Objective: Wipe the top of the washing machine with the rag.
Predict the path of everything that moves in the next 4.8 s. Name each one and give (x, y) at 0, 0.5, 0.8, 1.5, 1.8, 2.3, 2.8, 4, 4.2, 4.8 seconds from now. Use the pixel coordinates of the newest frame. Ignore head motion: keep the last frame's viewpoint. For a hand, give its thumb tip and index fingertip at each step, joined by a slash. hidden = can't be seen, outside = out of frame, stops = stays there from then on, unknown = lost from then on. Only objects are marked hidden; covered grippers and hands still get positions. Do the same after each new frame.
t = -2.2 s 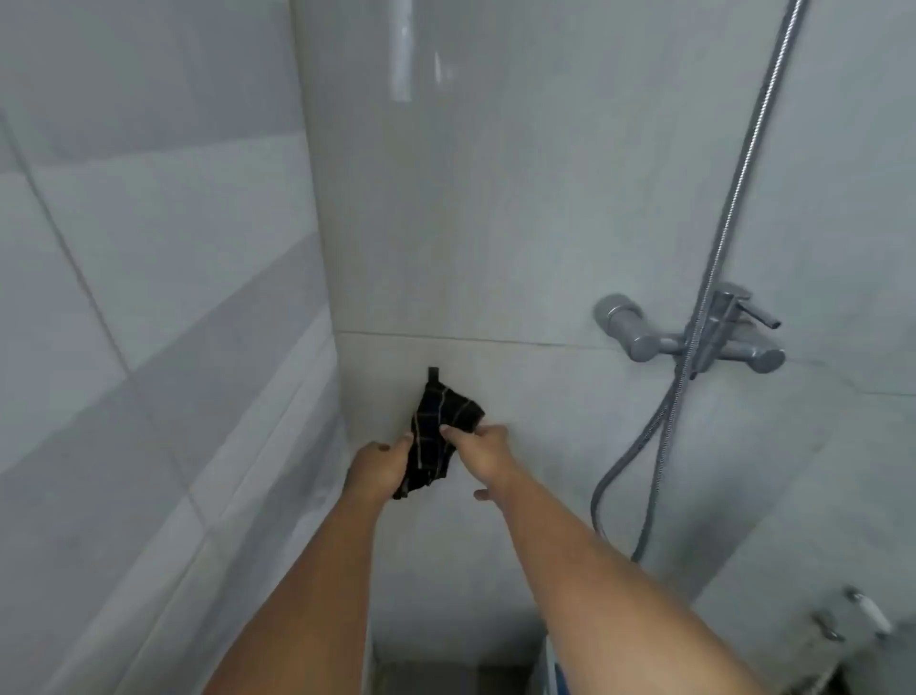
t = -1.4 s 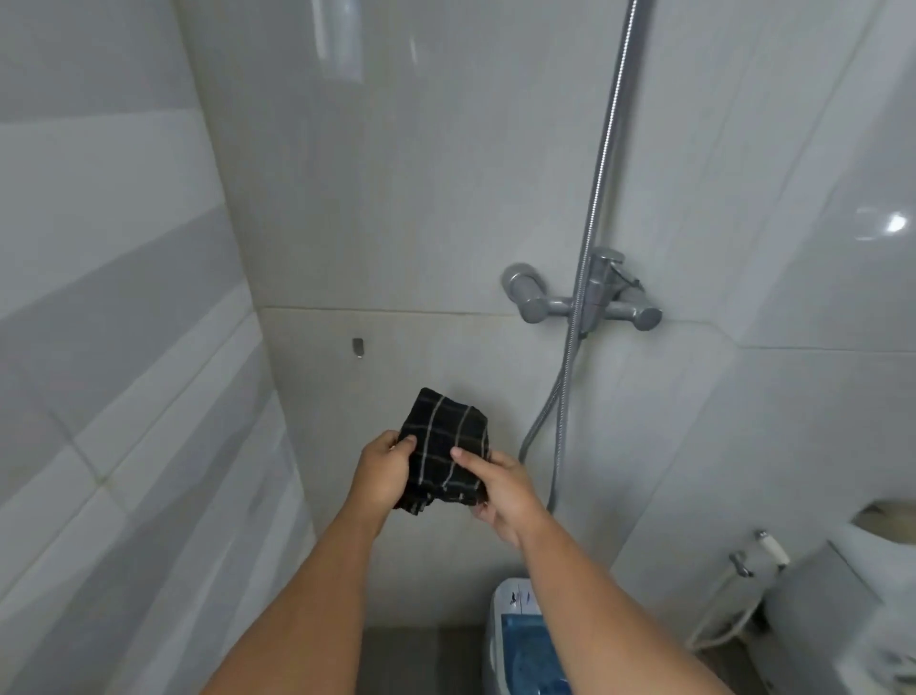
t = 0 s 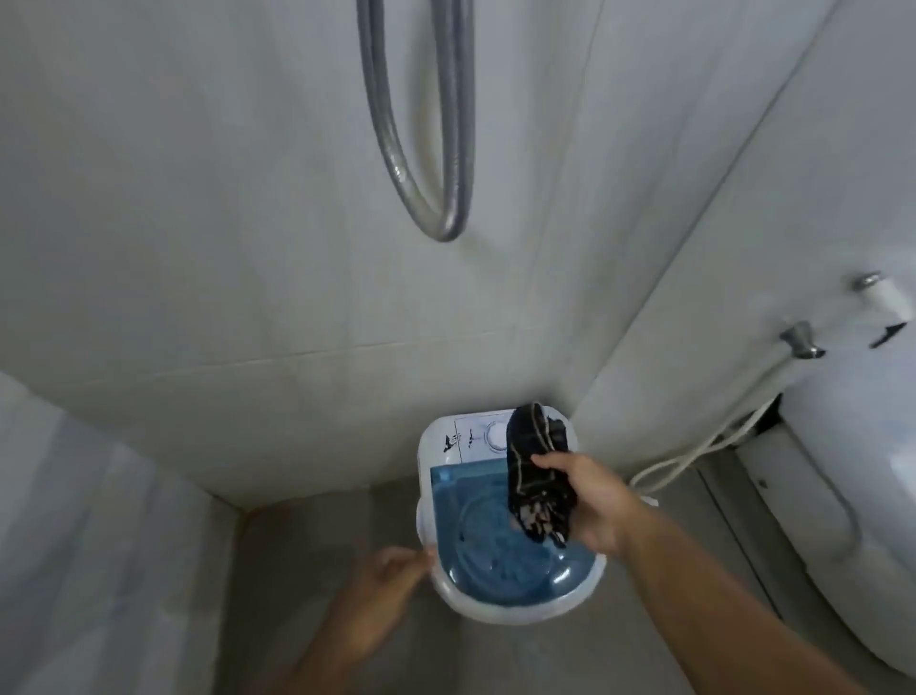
black checked rag: (540, 474) (461, 423) (455, 437) (453, 466) (463, 434) (447, 453) (432, 473) (468, 441) (452, 417) (447, 450)
left hand: (452, 547)/(432, 572) (412, 480)/(426, 463) (417, 487)/(424, 465) (420, 499)/(424, 468) (420, 499)/(421, 467) (420, 495)/(422, 466) (418, 493)/(421, 466) (419, 498)/(421, 464) stops
right hand: (529, 464)/(524, 471) (440, 414)/(462, 411) (447, 428)/(458, 419) (437, 462)/(449, 458) (453, 433)/(467, 419) (434, 458)/(458, 443) (425, 466)/(445, 462) (471, 431)/(482, 423) (465, 425)/(463, 404) (441, 450)/(452, 428)

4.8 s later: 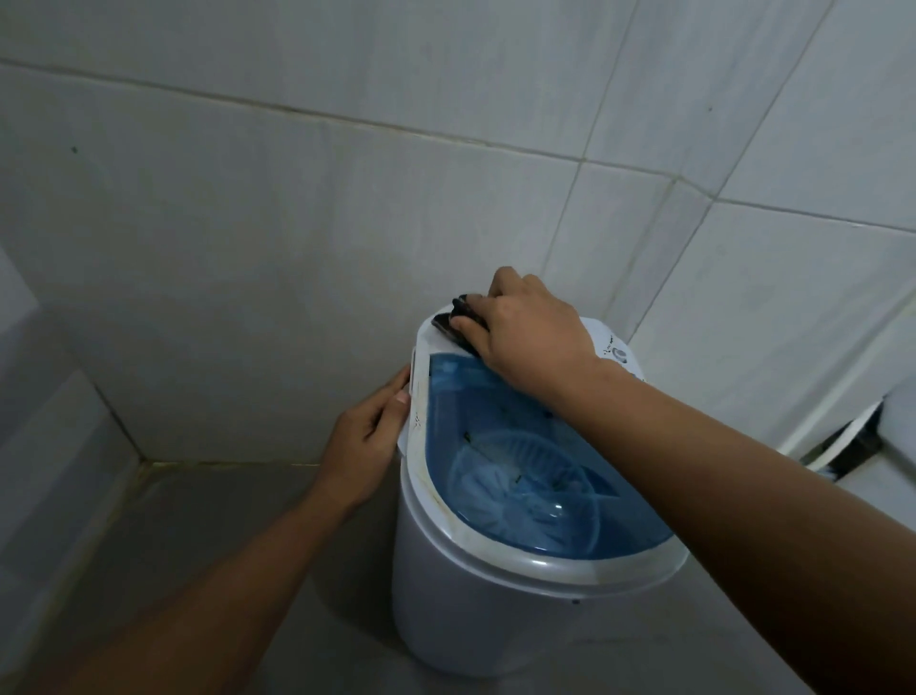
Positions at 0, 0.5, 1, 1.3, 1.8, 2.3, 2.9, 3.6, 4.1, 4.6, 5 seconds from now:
black checked rag: (461, 325) (478, 316) (473, 329) (445, 367) (504, 364) (477, 349) (603, 362) (583, 381) (579, 315) (586, 319) (622, 338)
right hand: (454, 310)/(472, 304) (469, 289)/(493, 294) (464, 308)/(491, 313) (413, 321)/(445, 325) (479, 312)/(508, 320) (464, 293)/(475, 289) (569, 314)/(597, 342) (553, 348)/(585, 341) (606, 324)/(599, 308) (599, 334)/(595, 316) (636, 346)/(622, 335)

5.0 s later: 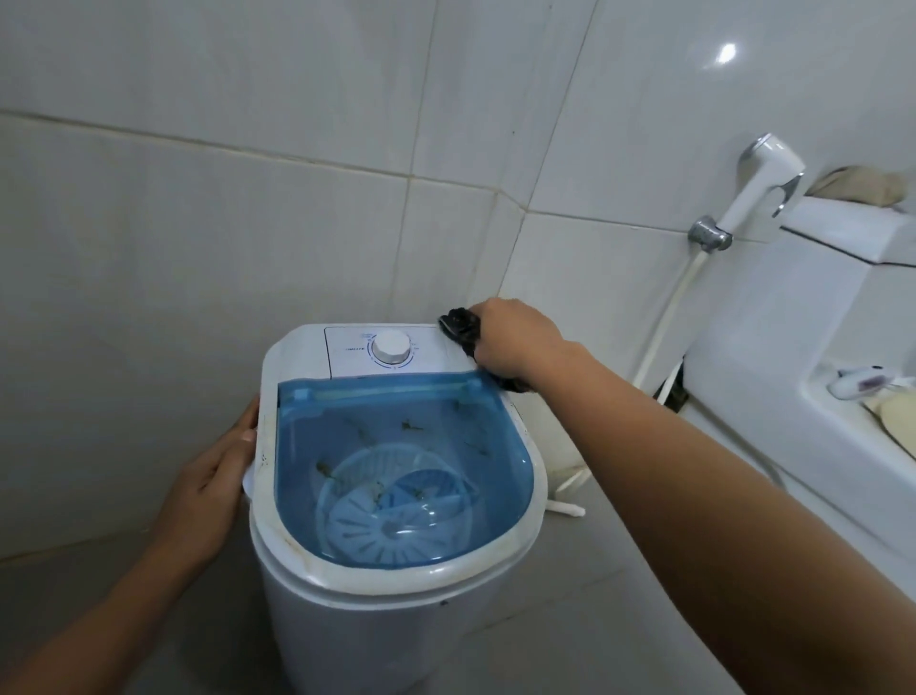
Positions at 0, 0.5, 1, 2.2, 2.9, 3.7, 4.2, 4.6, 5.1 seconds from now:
black checked rag: (471, 340) (514, 372) (451, 335) (450, 358) (436, 367) (455, 364) (445, 372) (523, 405) (523, 396)
left hand: (246, 429)/(266, 395) (245, 427)/(269, 400) (246, 427)/(271, 415) (269, 440)/(300, 464) (270, 434)/(296, 443) (266, 432)/(290, 444) (267, 436)/(288, 446) (257, 445)/(286, 456) (264, 446)/(288, 455)
right hand: (483, 345)/(472, 337) (514, 358)/(501, 364) (472, 346)/(454, 323) (418, 315)/(449, 314) (438, 356)/(438, 335) (440, 345)/(446, 326) (463, 365)/(463, 346) (498, 378)/(503, 390) (500, 368)/(508, 385)

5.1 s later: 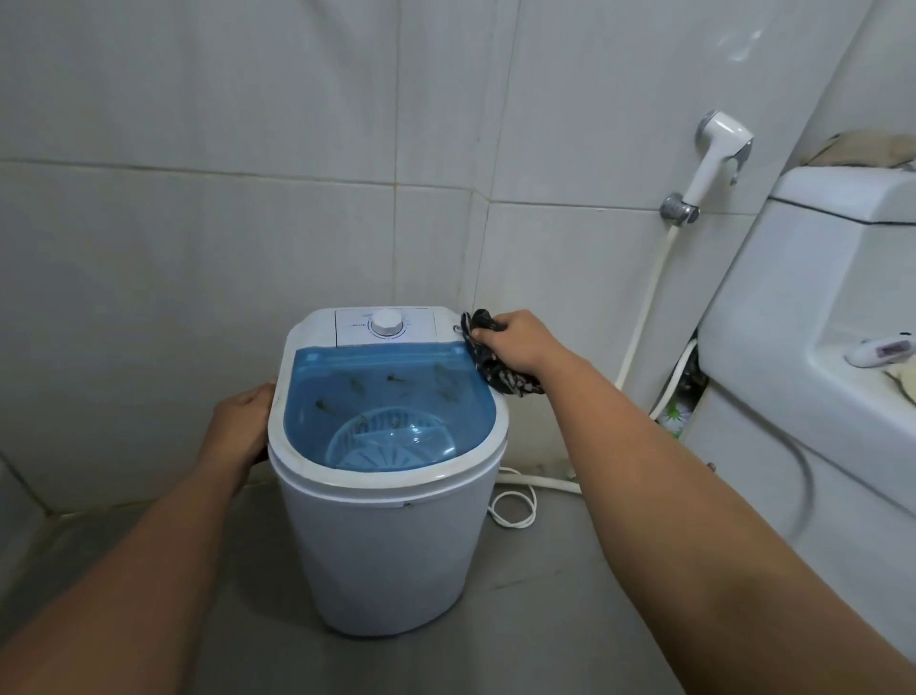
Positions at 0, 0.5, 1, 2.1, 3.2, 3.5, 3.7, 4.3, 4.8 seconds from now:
black checked rag: (497, 358) (476, 382) (479, 363) (447, 355) (300, 324) (407, 288) (485, 335) (506, 362) (523, 400)
right hand: (475, 335)/(484, 350) (474, 328)/(479, 359) (471, 353)/(476, 344) (441, 346)/(450, 351) (305, 320)/(308, 314) (393, 274)/(400, 283) (467, 318)/(474, 329) (497, 346)/(497, 356) (514, 381)/(507, 379)

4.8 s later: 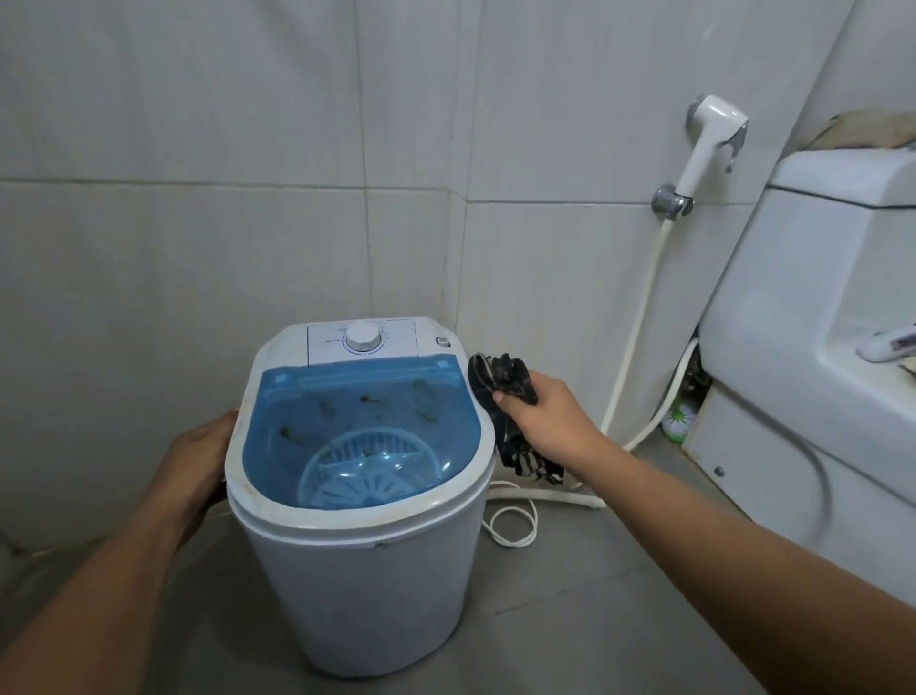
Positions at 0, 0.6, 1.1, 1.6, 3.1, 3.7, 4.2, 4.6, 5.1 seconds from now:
black checked rag: (511, 416) (495, 383) (487, 455) (345, 518) (188, 481) (187, 479) (214, 518) (221, 411) (245, 357)
left hand: (257, 415)/(274, 426) (255, 415)/(271, 432) (252, 415)/(266, 435) (255, 414)/(270, 430) (243, 435)/(253, 440) (243, 426)/(257, 435) (241, 412)/(268, 424) (234, 431)/(259, 431) (241, 433)/(268, 433)
right hand: (500, 395)/(493, 393) (487, 367)/(480, 371) (506, 473)/(484, 431) (369, 546)/(351, 486) (183, 481)/(196, 438) (187, 481)/(201, 442) (224, 543)/(238, 494) (210, 412)/(231, 397) (236, 358)/(252, 353)

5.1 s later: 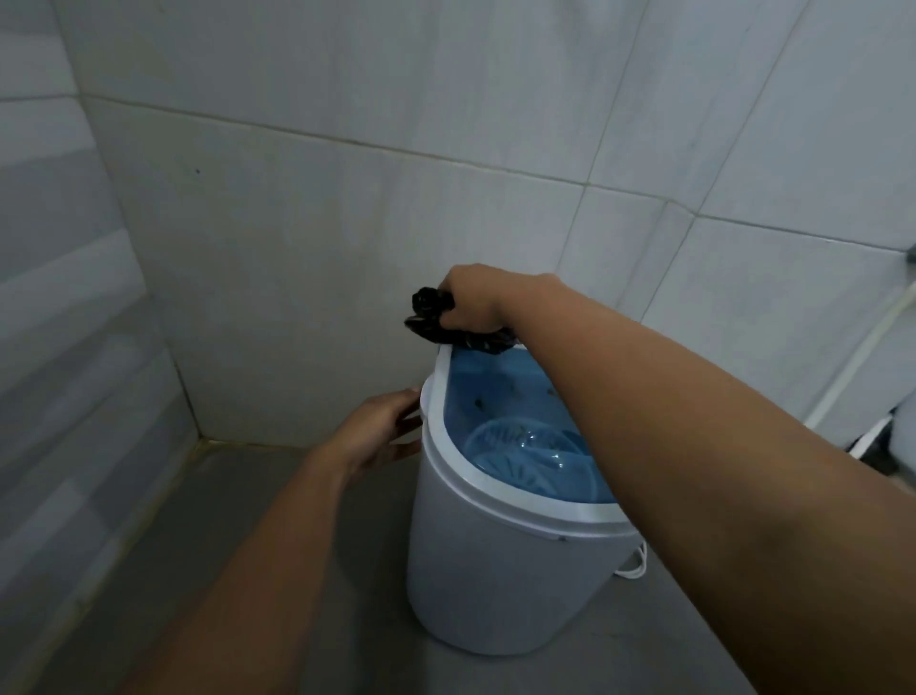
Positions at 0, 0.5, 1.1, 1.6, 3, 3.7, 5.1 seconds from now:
black checked rag: (448, 324) (474, 332) (456, 313) (448, 331) (493, 362) (523, 378) (498, 401)
right hand: (443, 323)/(453, 321) (469, 328)/(473, 327) (460, 312)/(465, 309) (431, 328)/(449, 310) (485, 353)/(495, 345) (512, 367)/(526, 364) (502, 403)/(494, 370)

